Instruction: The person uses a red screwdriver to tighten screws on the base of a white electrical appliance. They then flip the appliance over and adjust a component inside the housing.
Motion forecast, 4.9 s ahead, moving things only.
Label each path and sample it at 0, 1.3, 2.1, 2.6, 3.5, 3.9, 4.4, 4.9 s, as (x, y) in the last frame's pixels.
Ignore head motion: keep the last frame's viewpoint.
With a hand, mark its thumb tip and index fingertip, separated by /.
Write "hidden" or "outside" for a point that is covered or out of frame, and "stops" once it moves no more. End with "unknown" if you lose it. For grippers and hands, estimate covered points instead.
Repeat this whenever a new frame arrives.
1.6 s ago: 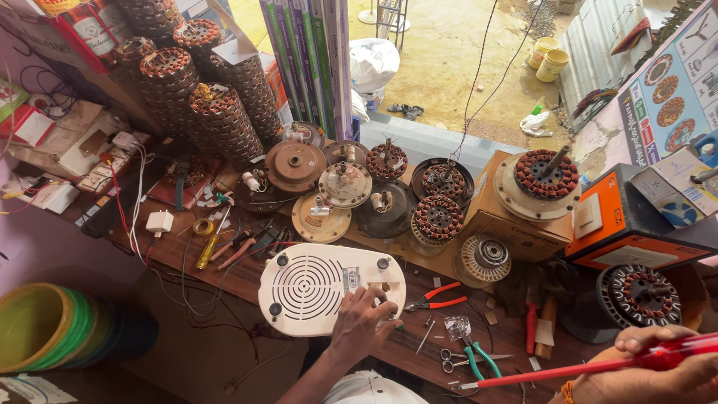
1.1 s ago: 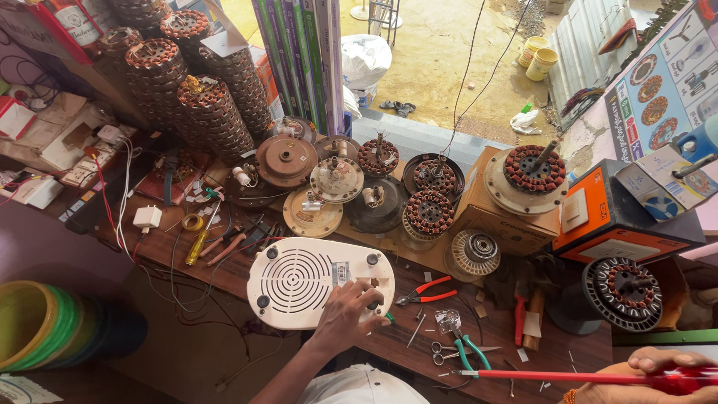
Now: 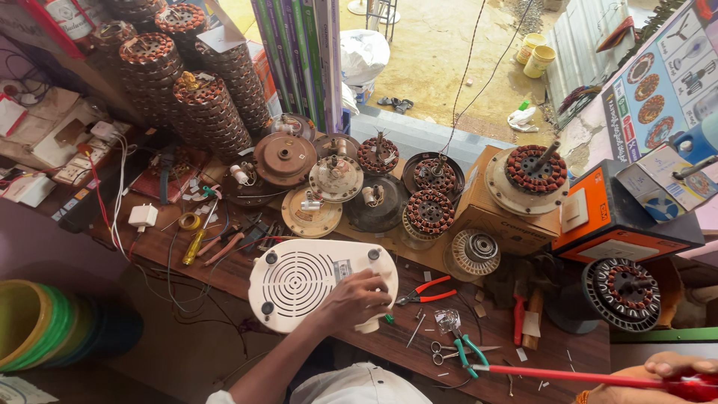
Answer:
red screwdriver: (623, 382) (604, 359) (607, 359) (610, 365) (612, 373) (612, 371) (617, 377) (610, 380)
right hand: outside (692, 356)/(677, 336) (694, 359)/(676, 335) (711, 374)/(677, 346) (711, 384)/(675, 358) (714, 384)/(675, 357) outside/(685, 363) outside/(697, 371)

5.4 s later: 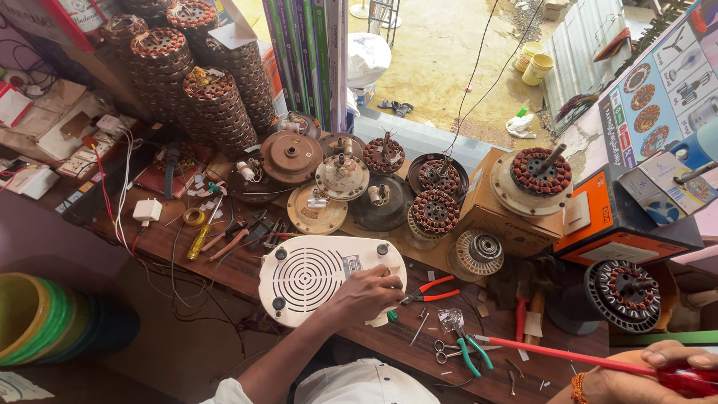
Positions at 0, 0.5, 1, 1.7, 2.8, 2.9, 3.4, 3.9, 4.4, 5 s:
red screwdriver: (617, 366) (622, 366) (626, 366) (548, 290) (542, 287) (541, 286) (505, 294) (440, 275) (453, 262) (423, 278)
left hand: (394, 303)/(401, 300) (397, 307)/(398, 295) (394, 313)/(399, 303) (395, 312)/(399, 300) (395, 313)/(398, 303) (394, 313)/(398, 303) (394, 314)/(398, 305) stops
right hand: outside/(692, 361) outside/(699, 364) outside/(714, 370) (628, 295)/(665, 290) (613, 289)/(659, 283) (615, 288)/(659, 283) (542, 294)/(584, 274) (441, 286)/(442, 255) (451, 261)/(469, 208) (420, 298)/(413, 251)

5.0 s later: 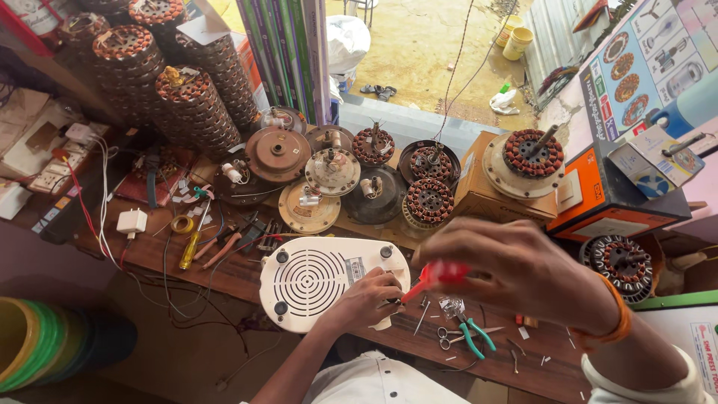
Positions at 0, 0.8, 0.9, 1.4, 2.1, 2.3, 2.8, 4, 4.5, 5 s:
red screwdriver: (432, 278) (448, 259) (449, 263) (453, 274) (458, 276) (456, 239) (457, 262) (463, 261) (460, 241) (453, 254)
right hand: (430, 299)/(421, 252) (452, 272)/(449, 207) (461, 280)/(449, 221) (468, 280)/(460, 235) (474, 286)/(450, 251) (465, 249)/(462, 201) (480, 268)/(462, 233) (481, 261)/(469, 214) (474, 250)/(473, 201) (468, 268)/(461, 226)

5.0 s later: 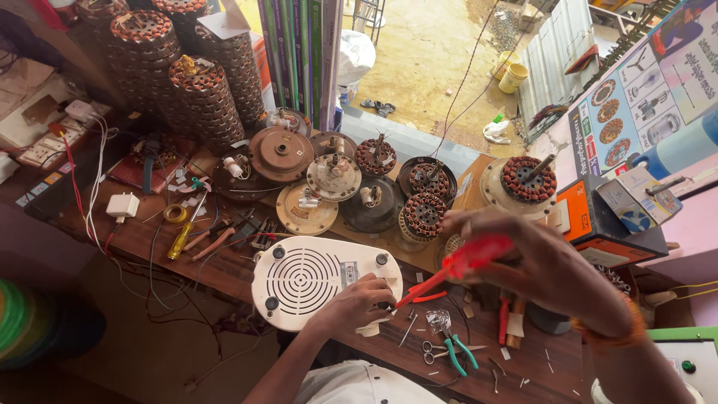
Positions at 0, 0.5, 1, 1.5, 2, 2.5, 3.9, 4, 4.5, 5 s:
red screwdriver: (458, 264) (458, 266) (448, 253) (450, 273) (448, 268) (448, 256) (448, 281) (441, 269) (450, 248) (440, 272)
right hand: (471, 279)/(468, 237) (468, 277)/(467, 222) (459, 273)/(462, 223) (467, 288)/(460, 255) (460, 271)/(450, 226) (462, 272)/(462, 225) (464, 295)/(450, 244) (453, 283)/(444, 230) (459, 261)/(459, 215) (457, 289)/(441, 250)

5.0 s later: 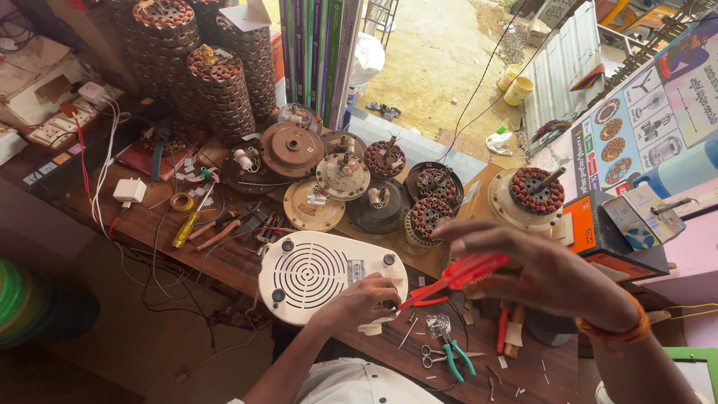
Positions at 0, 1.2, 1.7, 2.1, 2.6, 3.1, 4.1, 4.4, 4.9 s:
red screwdriver: (458, 275) (457, 257) (453, 261) (453, 264) (453, 265) (455, 275) (455, 264) (453, 262) (451, 268)
right hand: (473, 292)/(460, 253) (468, 263)/(471, 222) (468, 268)/(471, 222) (464, 274)/(466, 230) (465, 276)/(466, 229) (472, 288)/(460, 251) (463, 277)/(463, 225) (461, 275)/(462, 231) (463, 285)/(456, 245)

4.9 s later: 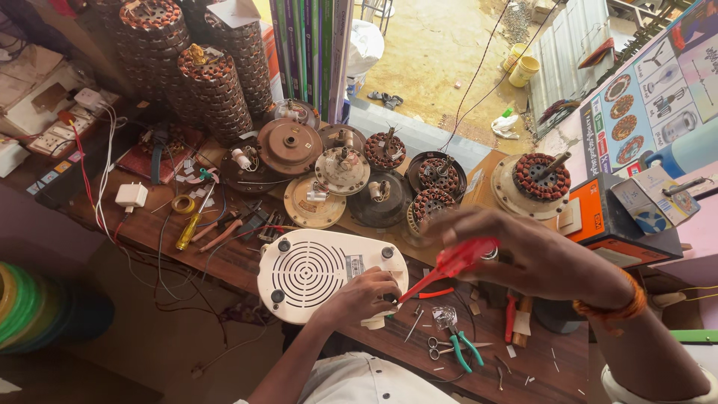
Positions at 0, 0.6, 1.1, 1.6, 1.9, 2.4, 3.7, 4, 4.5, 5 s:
red screwdriver: (450, 266) (453, 271) (449, 278) (445, 261) (439, 256) (441, 251) (463, 277) (453, 295) (426, 278) (448, 273)
right hand: (463, 282)/(454, 242) (465, 271)/(451, 239) (459, 287)/(439, 252) (459, 265)/(443, 224) (449, 266)/(437, 217) (440, 261)/(443, 202) (531, 271)/(480, 255) (521, 300)/(483, 303) (449, 305)/(437, 291) (452, 307)/(461, 295)

